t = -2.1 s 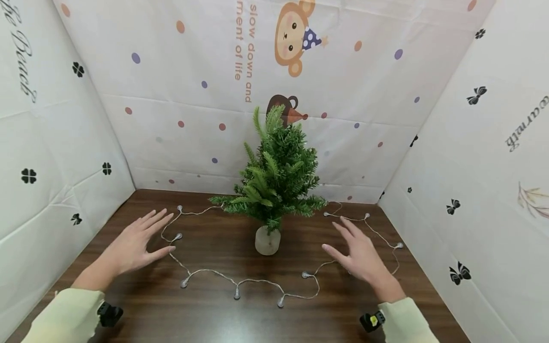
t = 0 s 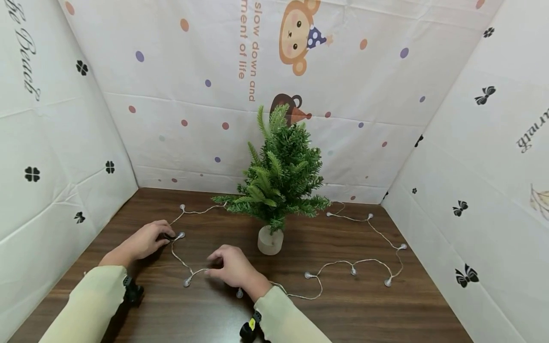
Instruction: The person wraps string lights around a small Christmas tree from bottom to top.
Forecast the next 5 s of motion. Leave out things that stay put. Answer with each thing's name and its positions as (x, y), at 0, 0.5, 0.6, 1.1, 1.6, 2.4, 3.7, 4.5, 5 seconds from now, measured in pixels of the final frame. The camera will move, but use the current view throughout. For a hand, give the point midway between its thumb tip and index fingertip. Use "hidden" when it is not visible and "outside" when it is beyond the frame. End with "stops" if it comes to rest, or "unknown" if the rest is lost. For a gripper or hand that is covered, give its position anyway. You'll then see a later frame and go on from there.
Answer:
white string lights with globe bulbs: (287, 294) (287, 295) (287, 295) (287, 294) (293, 295) (249, 247) (273, 243) (284, 240) (325, 243)
left hand: (170, 242) (170, 242) (170, 242) (169, 242) (169, 240) (179, 236) (199, 197) (213, 179) (226, 188)
right hand: (205, 270) (205, 272) (205, 271) (207, 273) (213, 264) (250, 250) (300, 259) (315, 253) (362, 252)

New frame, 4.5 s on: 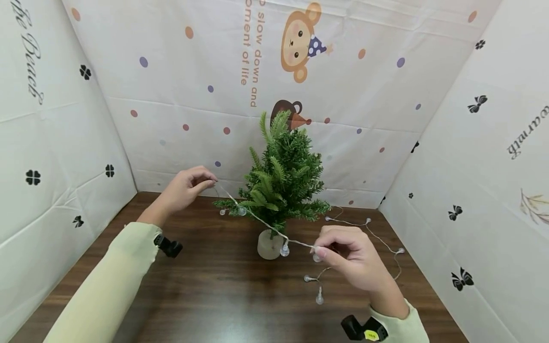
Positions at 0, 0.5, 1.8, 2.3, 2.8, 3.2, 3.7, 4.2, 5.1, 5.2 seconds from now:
white string lights with globe bulbs: (286, 243) (326, 246) (343, 224) (345, 225) (352, 206) (355, 192) (342, 192) (347, 225) (341, 226) (341, 226)
left hand: (215, 183) (228, 192) (243, 220) (247, 224) (256, 216) (258, 214) (267, 222) (350, 198) (354, 175) (355, 176)
right hand: (319, 255) (364, 254) (409, 222) (410, 221) (411, 195) (387, 175) (359, 173) (352, 178) (359, 182) (359, 187)

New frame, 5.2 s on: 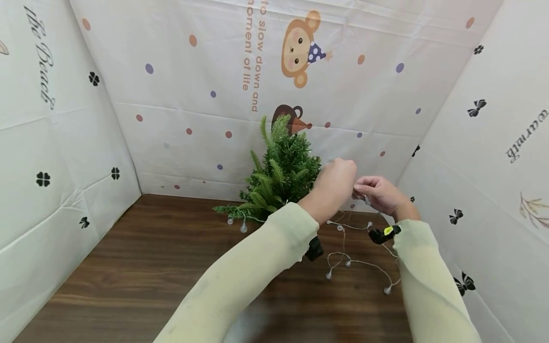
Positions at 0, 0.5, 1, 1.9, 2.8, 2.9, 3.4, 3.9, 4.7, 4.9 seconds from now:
white string lights with globe bulbs: (341, 229) (343, 226) (345, 224) (354, 227) (329, 218) (329, 219) (324, 219) stops
left hand: (354, 179) (353, 181) (353, 180) (355, 196) (297, 120) (279, 108) (261, 114) (281, 119) (287, 123) (284, 123)
right hand: (359, 190) (370, 212) (377, 224) (385, 157) (345, 125) (338, 122) (313, 118) (298, 115) (292, 119) (296, 123)

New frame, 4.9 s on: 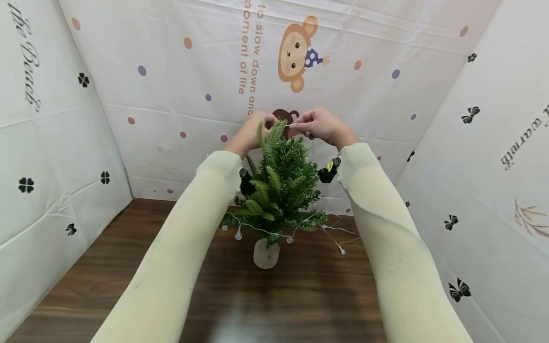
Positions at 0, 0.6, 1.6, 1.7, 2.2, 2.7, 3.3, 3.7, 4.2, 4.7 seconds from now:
white string lights with globe bulbs: (321, 225) (321, 224) (321, 222) (321, 222) (321, 223) (315, 215) (295, 228) (295, 229) stops
left hand: (280, 127) (266, 133) (252, 143) (252, 144) (246, 147) (241, 154) (244, 163) (259, 116) (289, 108) (293, 106)
right hand: (293, 127) (317, 138) (349, 150) (350, 149) (358, 163) (349, 126) (300, 76) (300, 75) (297, 76) (303, 82)

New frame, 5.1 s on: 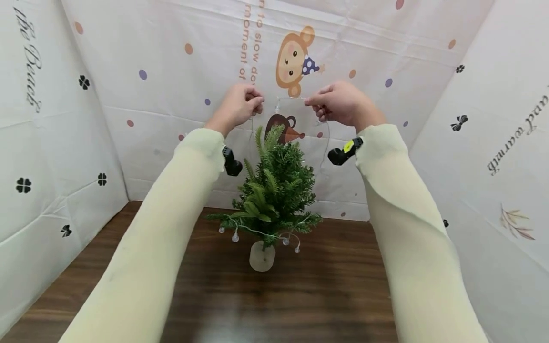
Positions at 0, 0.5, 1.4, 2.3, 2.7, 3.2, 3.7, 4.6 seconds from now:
white string lights with globe bulbs: (286, 234) (285, 235) (288, 230) (297, 198) (307, 210) (316, 207) (317, 204) (315, 201)
left hand: (265, 98) (240, 116) (228, 133) (232, 195) (249, 213) (262, 210) (274, 204) (343, 173)
right hand: (308, 103) (325, 116) (357, 140) (373, 185) (381, 194) (385, 188) (372, 176) (362, 158)

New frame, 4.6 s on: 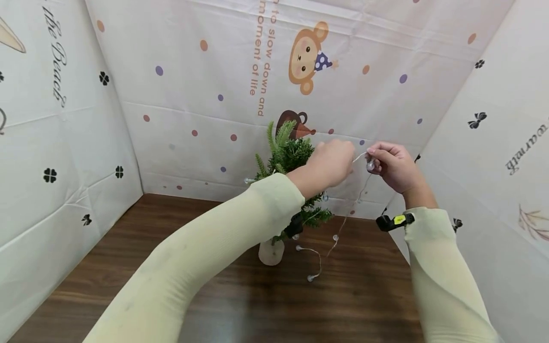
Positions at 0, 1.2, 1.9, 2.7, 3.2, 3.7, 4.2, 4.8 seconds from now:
white string lights with globe bulbs: (326, 197) (350, 180) (350, 190) (311, 191) (302, 191) stops
left hand: (355, 170) (356, 155) (355, 161) (332, 124) (273, 107) (287, 116) (298, 122) (286, 124)
right hand: (374, 156) (380, 215) (401, 160) (352, 111) (320, 108) (304, 104) (302, 106) (318, 125)

